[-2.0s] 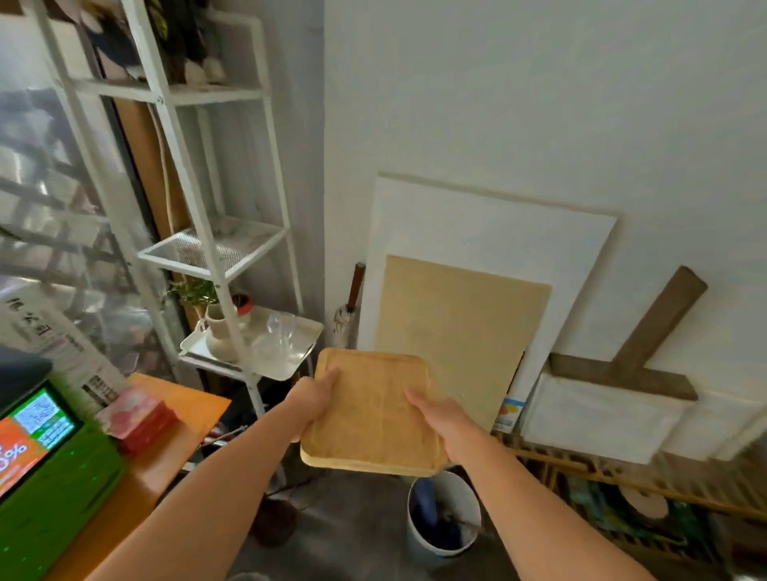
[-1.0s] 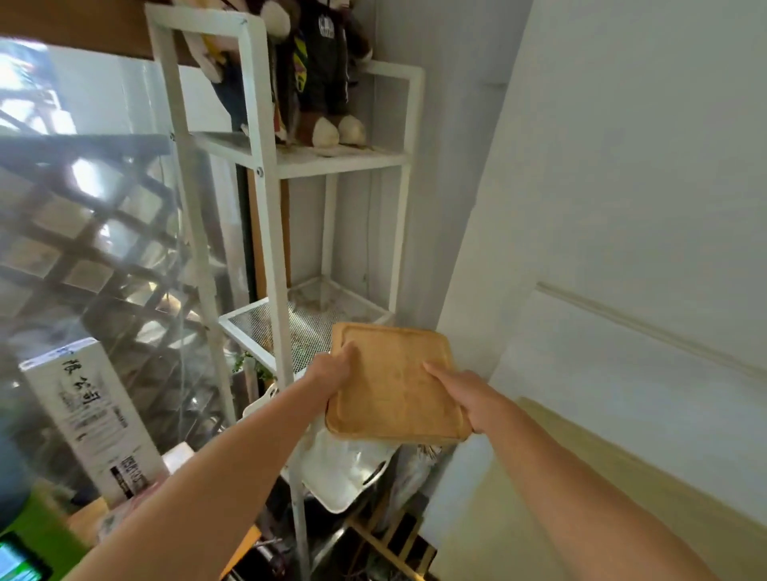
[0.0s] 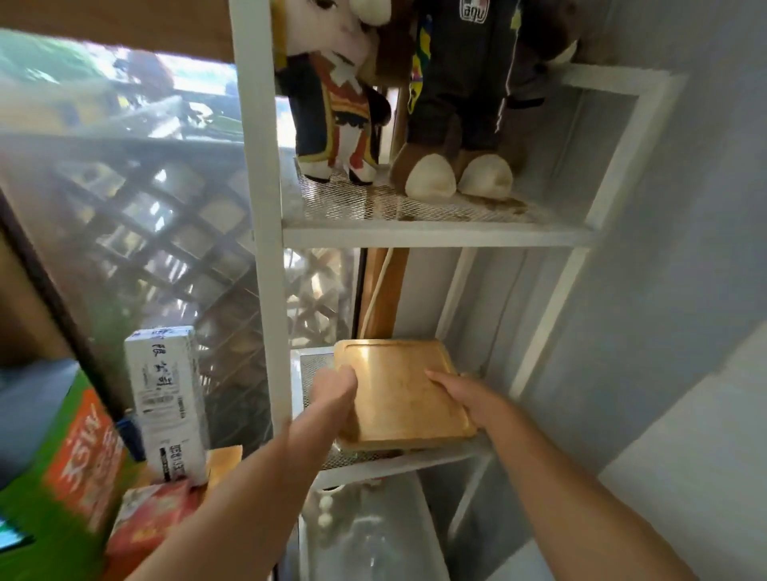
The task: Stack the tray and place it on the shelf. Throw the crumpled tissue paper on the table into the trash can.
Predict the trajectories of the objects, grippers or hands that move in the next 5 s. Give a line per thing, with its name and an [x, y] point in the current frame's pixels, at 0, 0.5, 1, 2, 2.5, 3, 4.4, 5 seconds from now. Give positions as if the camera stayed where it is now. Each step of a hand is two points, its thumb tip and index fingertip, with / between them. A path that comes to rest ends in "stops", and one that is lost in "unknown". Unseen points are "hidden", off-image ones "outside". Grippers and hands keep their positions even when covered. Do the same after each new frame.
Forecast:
left hand: [342, 374]/[347, 386] [332, 381]/[321, 388] [370, 397]/[340, 410] [372, 450]/[331, 407] [333, 429]/[322, 422] [378, 480]/[356, 466] unknown
right hand: [419, 370]/[436, 384] [411, 368]/[429, 374] [413, 386]/[429, 383] [427, 459]/[434, 421] [425, 458]/[441, 430] [425, 470]/[447, 451] outside outside

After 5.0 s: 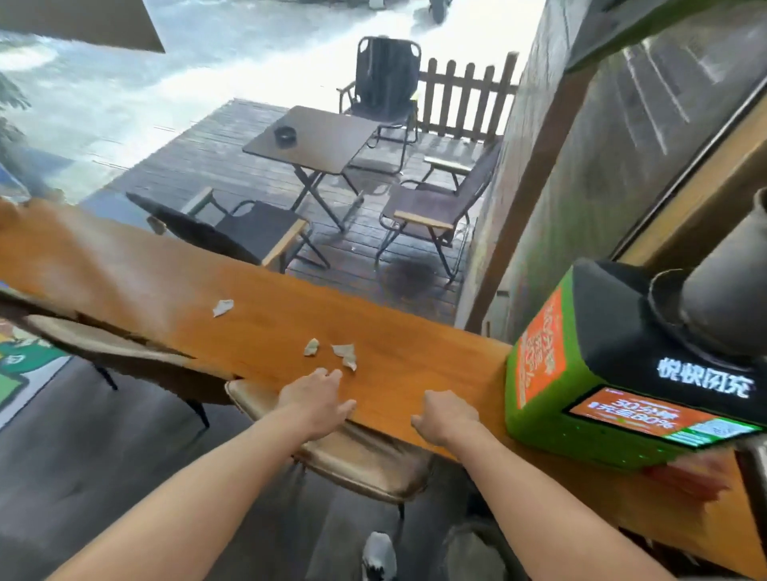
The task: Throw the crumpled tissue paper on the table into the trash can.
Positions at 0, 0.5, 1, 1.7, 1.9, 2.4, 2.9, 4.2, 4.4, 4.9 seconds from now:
pointed crumpled tissue: [345, 355] [345, 355] [345, 355] [338, 346] [298, 347] hidden hidden hidden hidden hidden
small crumpled tissue: [452, 404] [452, 404] [452, 404] [427, 400] [395, 373] hidden hidden hidden hidden hidden
left hand: [357, 397]/[336, 383] [370, 356]/[361, 347] [351, 359]/[357, 341] [334, 351]/[326, 350] [302, 324]/[304, 327] [226, 301]/[231, 298] [208, 306]/[219, 307] outside outside outside
right hand: [413, 412]/[428, 407] [443, 397]/[451, 397] [439, 402]/[451, 395] [426, 393]/[429, 395] [397, 367]/[395, 371] [307, 343]/[315, 331] [303, 356]/[301, 350] outside outside outside

